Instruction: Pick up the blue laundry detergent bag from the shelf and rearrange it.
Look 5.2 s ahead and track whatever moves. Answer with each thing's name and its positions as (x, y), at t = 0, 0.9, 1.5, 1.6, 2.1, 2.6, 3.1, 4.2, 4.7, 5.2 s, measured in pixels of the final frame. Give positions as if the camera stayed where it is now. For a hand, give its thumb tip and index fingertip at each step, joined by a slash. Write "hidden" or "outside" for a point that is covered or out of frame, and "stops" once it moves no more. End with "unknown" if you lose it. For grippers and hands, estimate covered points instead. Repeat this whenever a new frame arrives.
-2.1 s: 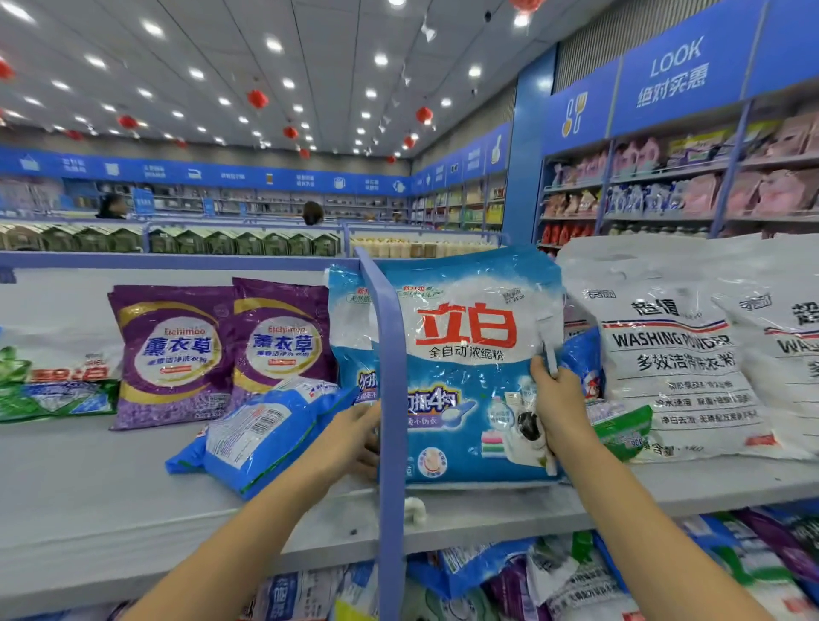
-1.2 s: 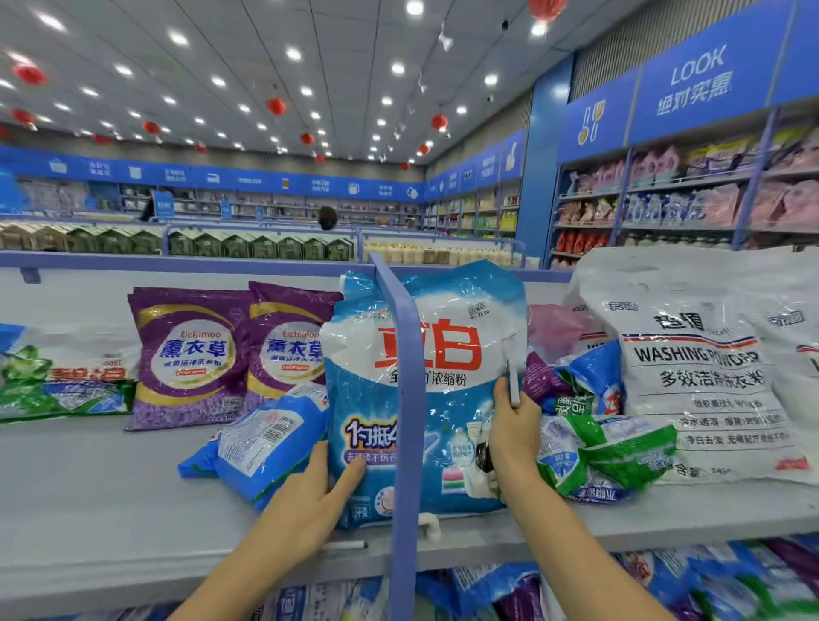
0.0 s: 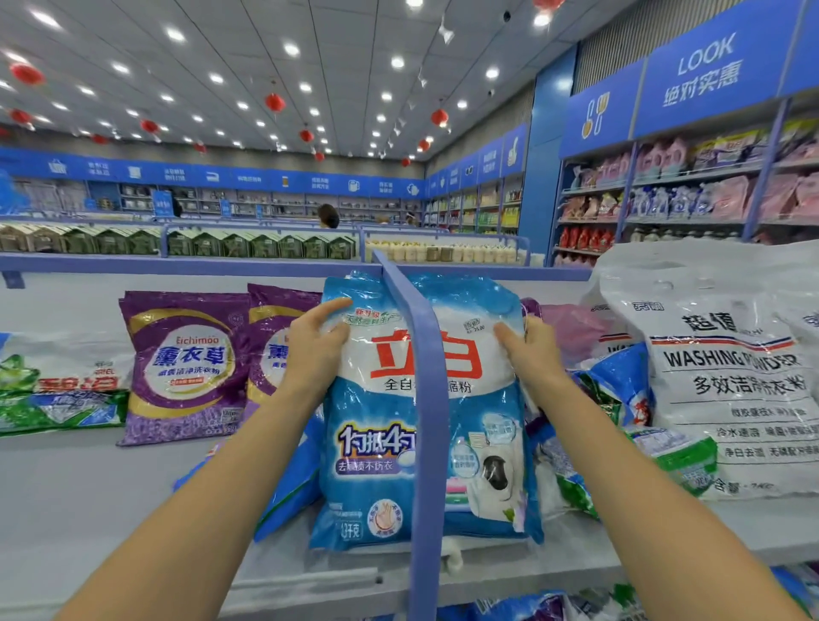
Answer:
teal and white Liby detergent bag: (425, 410) (438, 396) (438, 396) (438, 396) (438, 396) (438, 396) (438, 396) (438, 396) hidden hidden
blue Diao detergent bag: (284, 480) (237, 491) (16, 464) outside outside outside outside outside outside outside
left hand: (344, 327)/(355, 298) (302, 483)/(280, 413) (60, 388)/(59, 419) (31, 385)/(52, 407) outside outside outside outside outside outside
right hand: (495, 323)/(496, 328) (545, 370)/(527, 333) (168, 528)/(175, 484) (145, 486)/(160, 447) (56, 409)/(66, 435) (110, 282)/(85, 309) outside outside outside outside

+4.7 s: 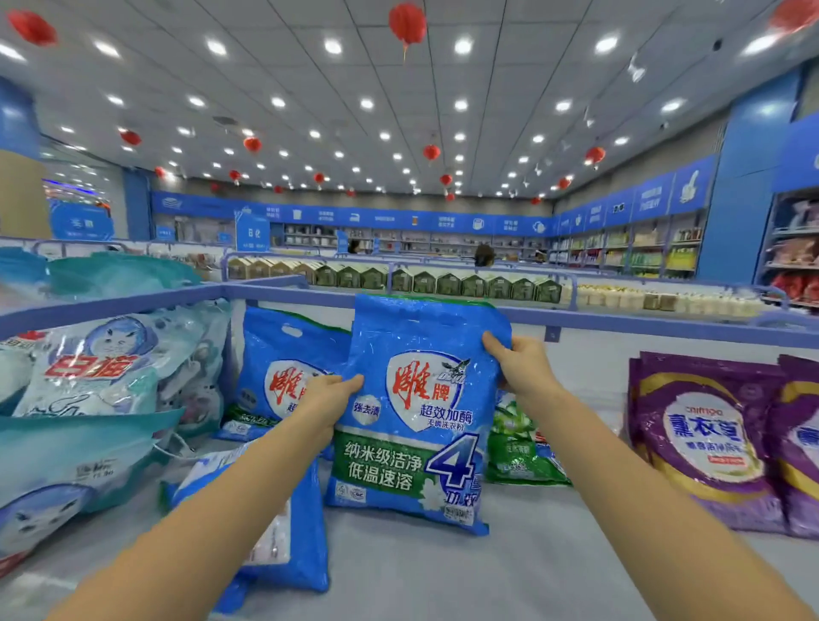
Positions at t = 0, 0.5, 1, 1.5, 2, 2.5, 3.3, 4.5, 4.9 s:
blue Diao detergent bag: (262, 519) (262, 519) (262, 519) (255, 500) (318, 427) (346, 446) (340, 409) (323, 385) (285, 398)
left hand: (363, 376)/(361, 388) (353, 373)/(351, 381) (290, 344)/(297, 348) (249, 439)/(258, 431) (218, 452)/(311, 545) (273, 343)/(334, 362) (298, 332)/(310, 329) (277, 410)/(278, 409) (241, 409)/(237, 411)
right hand: (482, 335)/(477, 343) (464, 383)/(474, 375) (398, 373)/(395, 359) (289, 476)/(313, 450) (347, 327)/(329, 300) (431, 477)/(391, 501) (414, 309)/(415, 337) (391, 285)/(398, 316) (346, 341)/(359, 341)

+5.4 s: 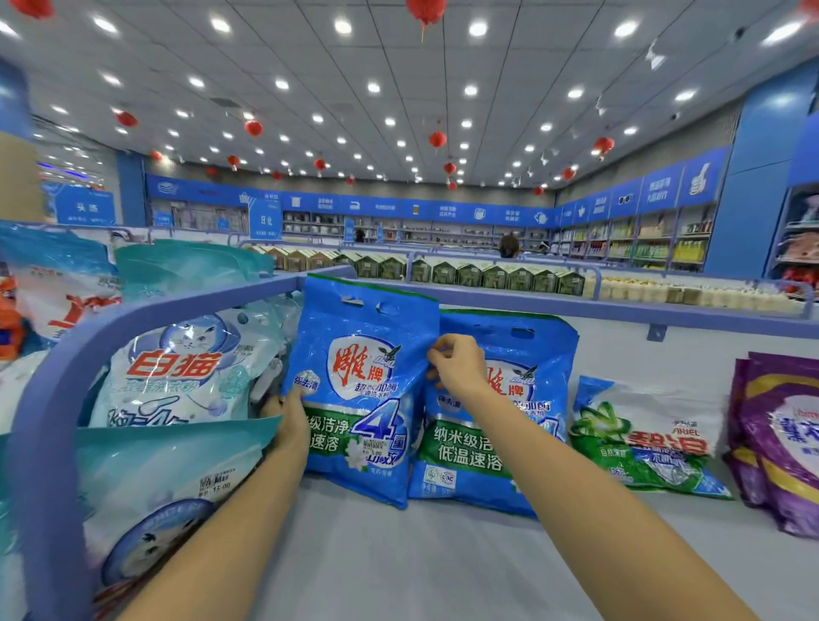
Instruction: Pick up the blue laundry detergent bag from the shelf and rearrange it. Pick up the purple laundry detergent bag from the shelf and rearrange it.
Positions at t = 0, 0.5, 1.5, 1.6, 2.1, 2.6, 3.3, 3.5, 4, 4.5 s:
blue Diao detergent bag: (361, 387) (364, 385) (345, 377) stops
teal White Cat detergent bag: (141, 506) (141, 506) (141, 506) (141, 506) (96, 529) outside outside outside (76, 405) (12, 383)
left hand: (301, 386)/(301, 397) (293, 375)/(287, 398) outside outside (70, 525)/(5, 537) outside outside outside outside (32, 359)/(17, 350)
right hand: (431, 352)/(429, 350) (415, 315)/(436, 336) (348, 558)/(342, 512) (275, 595)/(272, 540) (123, 560)/(120, 522) outside outside/(84, 383) outside/(8, 386) (106, 366)/(126, 385) outside

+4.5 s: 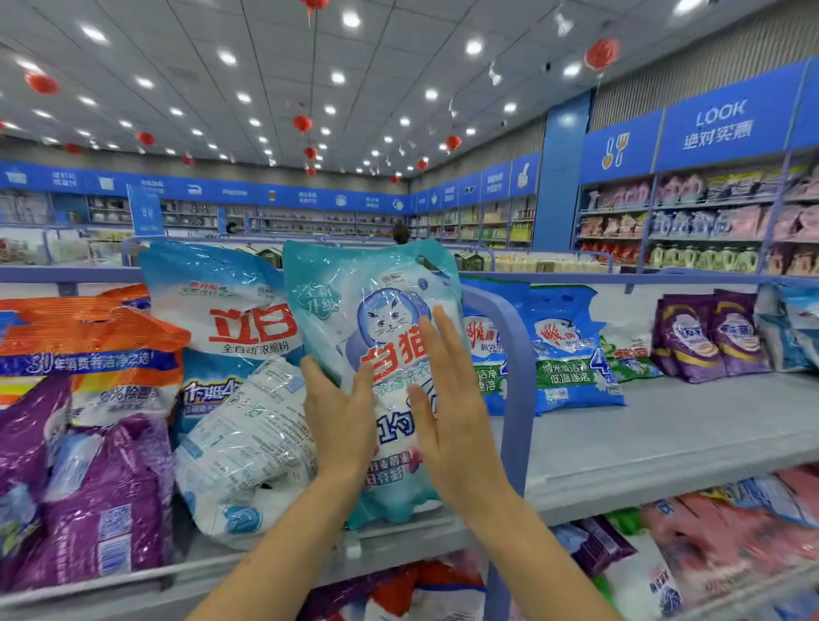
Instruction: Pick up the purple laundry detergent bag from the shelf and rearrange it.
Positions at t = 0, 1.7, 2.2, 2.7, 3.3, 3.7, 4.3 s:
teal White Cat detergent bag: (390, 371) (420, 400) stops
teal and white Liby detergent bag: (246, 448) (266, 448) (204, 407) (249, 443) (231, 405) (237, 378) (218, 392)
left hand: (369, 355)/(343, 352) (279, 401)/(267, 367) (159, 302)/(163, 343) (238, 318)/(258, 347) (120, 380)/(150, 361) (138, 507)/(124, 367) (46, 272)/(76, 300)
right hand: (411, 373)/(418, 309) (479, 367)/(468, 361) (261, 429)/(204, 387) (226, 437)/(210, 428) (219, 316)/(224, 328) (264, 263)/(277, 286) (298, 301)/(296, 298)

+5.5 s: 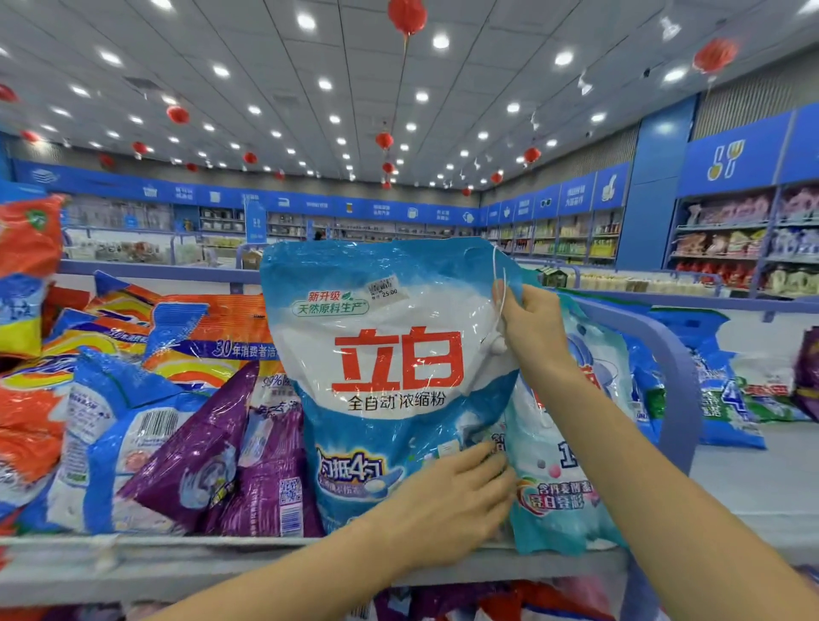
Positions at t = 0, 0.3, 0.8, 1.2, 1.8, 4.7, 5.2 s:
left hand: (489, 505)/(499, 488) (454, 505)/(488, 475) (435, 461)/(452, 440) (405, 431)/(394, 363) (393, 420)/(390, 348) outside unknown
right hand: (496, 278)/(507, 313) (481, 256)/(503, 296) (483, 276)/(489, 302) (447, 300)/(468, 280) (374, 424)/(395, 377) outside outside

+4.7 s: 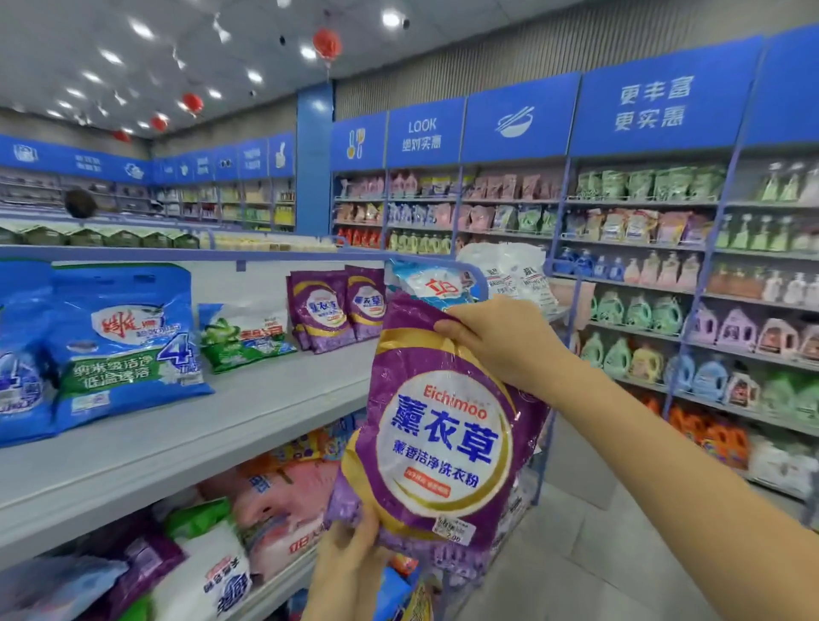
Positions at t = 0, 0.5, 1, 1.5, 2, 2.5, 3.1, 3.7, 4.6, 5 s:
purple lavender detergent bag: (442, 435) (428, 351) (389, 308) (367, 294) (379, 298) (357, 296) (359, 306) (382, 307) stops
right hand: (432, 315)/(456, 329) (410, 270)/(421, 281) (388, 248)/(394, 251) (364, 239)/(369, 242) (375, 257)/(375, 253) (398, 258)/(383, 259) (401, 265)/(397, 264) (419, 274)/(415, 275) (393, 296)/(393, 298) (378, 298)/(376, 302)

